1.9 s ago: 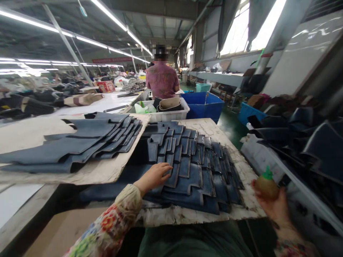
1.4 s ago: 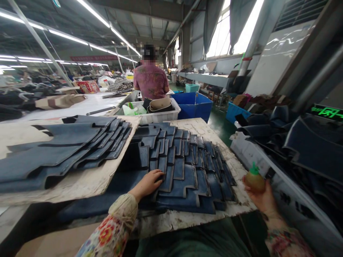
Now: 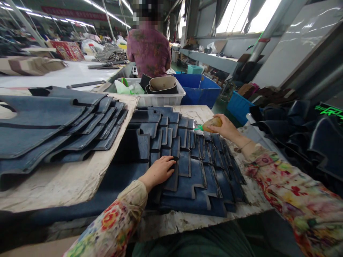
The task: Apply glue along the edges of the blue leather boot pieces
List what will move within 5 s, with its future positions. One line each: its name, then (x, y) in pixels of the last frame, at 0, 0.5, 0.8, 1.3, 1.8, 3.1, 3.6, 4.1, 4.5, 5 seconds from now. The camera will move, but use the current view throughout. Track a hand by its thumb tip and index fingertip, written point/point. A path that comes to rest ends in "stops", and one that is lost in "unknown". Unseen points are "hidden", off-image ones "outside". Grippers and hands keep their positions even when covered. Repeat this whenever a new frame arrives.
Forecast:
glue squeeze bottle with green nozzle: (211, 125) (202, 126) (202, 125) (202, 129) (203, 141) (203, 143) (204, 146) (207, 158) (207, 160) (207, 142)
right hand: (208, 127)/(213, 118) (199, 127)/(204, 119) (198, 127)/(204, 119) (198, 130)/(203, 122) (201, 143)/(202, 134) (202, 144)/(204, 137) (203, 147)/(205, 140) (207, 160)/(206, 150) (207, 165)/(206, 153) (206, 140)/(209, 136)

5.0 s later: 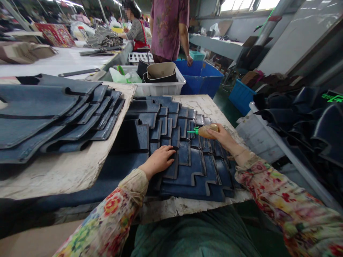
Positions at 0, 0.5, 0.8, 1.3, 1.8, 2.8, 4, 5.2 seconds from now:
glue squeeze bottle with green nozzle: (207, 131) (202, 131) (201, 132) (200, 121) (200, 121) (200, 112) (199, 109) (197, 108)
right hand: (206, 130)/(209, 126) (201, 132)/(204, 123) (200, 136)/(202, 126) (198, 125)/(200, 116) (199, 124)/(201, 116) (198, 114)/(201, 107) (197, 106)/(199, 104) (196, 106)/(198, 102)

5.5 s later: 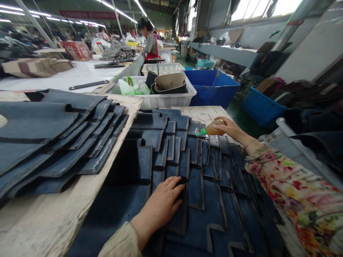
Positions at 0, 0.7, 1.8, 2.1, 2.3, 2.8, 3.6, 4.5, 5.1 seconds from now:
glue squeeze bottle with green nozzle: (214, 128) (214, 138) (216, 154) (211, 151) (209, 152) (209, 155) (210, 164) (212, 180) (215, 208)
left hand: (180, 202)/(186, 188) (180, 202)/(186, 188) (181, 202)/(186, 187) (181, 202)/(186, 188) (181, 202)/(186, 188) (181, 202)/(186, 188) (174, 188)/(177, 178) (173, 191)/(176, 177) (173, 191)/(176, 179)
right hand: (213, 126)/(213, 121) (213, 139)/(213, 130) (217, 154)/(217, 143) (212, 154)/(213, 142) (209, 156)/(209, 144) (208, 156)/(207, 145) (210, 166)/(209, 154) (214, 184)/(212, 168) (216, 212)/(211, 190)

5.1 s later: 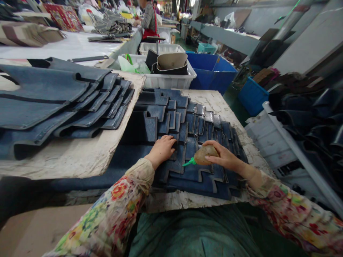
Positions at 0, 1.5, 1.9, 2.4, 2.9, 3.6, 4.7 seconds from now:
glue squeeze bottle with green nozzle: (205, 155) (202, 152) (203, 144) (202, 141) (201, 128) (201, 121) (199, 109)
right hand: (205, 156)/(203, 145) (203, 157)/(202, 144) (203, 150)/(203, 138) (202, 146)/(202, 134) (199, 132)/(202, 122) (199, 124)/(202, 115) (197, 112)/(200, 103)

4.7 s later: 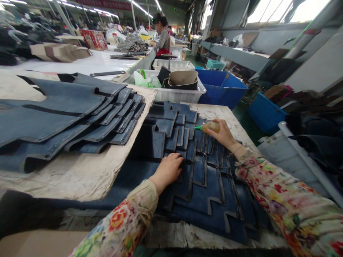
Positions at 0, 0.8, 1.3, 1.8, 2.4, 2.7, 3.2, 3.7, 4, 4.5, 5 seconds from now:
glue squeeze bottle with green nozzle: (210, 127) (210, 124) (209, 121) (208, 115) (208, 109) (208, 113) (207, 109) (207, 116) (207, 113) (208, 117) (207, 118)
right hand: (208, 130)/(211, 121) (208, 127)/(211, 119) (207, 124)/(210, 115) (205, 118)/(208, 111) (205, 111)/(208, 104) (206, 113)/(209, 108) (205, 110)/(208, 104) (205, 112)/(207, 110) (205, 111)/(208, 109) (207, 114)/(209, 112) (206, 116)/(208, 113)

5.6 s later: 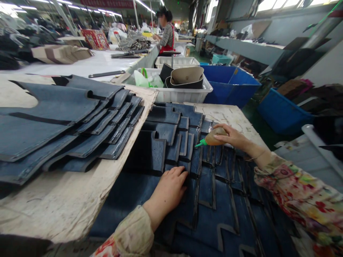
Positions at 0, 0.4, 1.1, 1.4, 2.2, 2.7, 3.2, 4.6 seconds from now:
glue squeeze bottle with green nozzle: (215, 137) (215, 130) (213, 136) (212, 149) (214, 160) (214, 165) (213, 186) (209, 178)
left hand: (184, 187)/(189, 173) (185, 188)/(189, 173) (185, 188)/(189, 174) (185, 188)/(189, 174) (185, 189)/(188, 176) (176, 175)/(179, 163) (174, 177)/(177, 164) (174, 177)/(177, 164)
right hand: (215, 136)/(213, 129) (215, 128)/(217, 121) (212, 136)/(211, 128) (211, 146)/(209, 138) (214, 161)/(213, 148) (215, 167)/(214, 154) (213, 188)/(211, 171) (209, 183)/(210, 169)

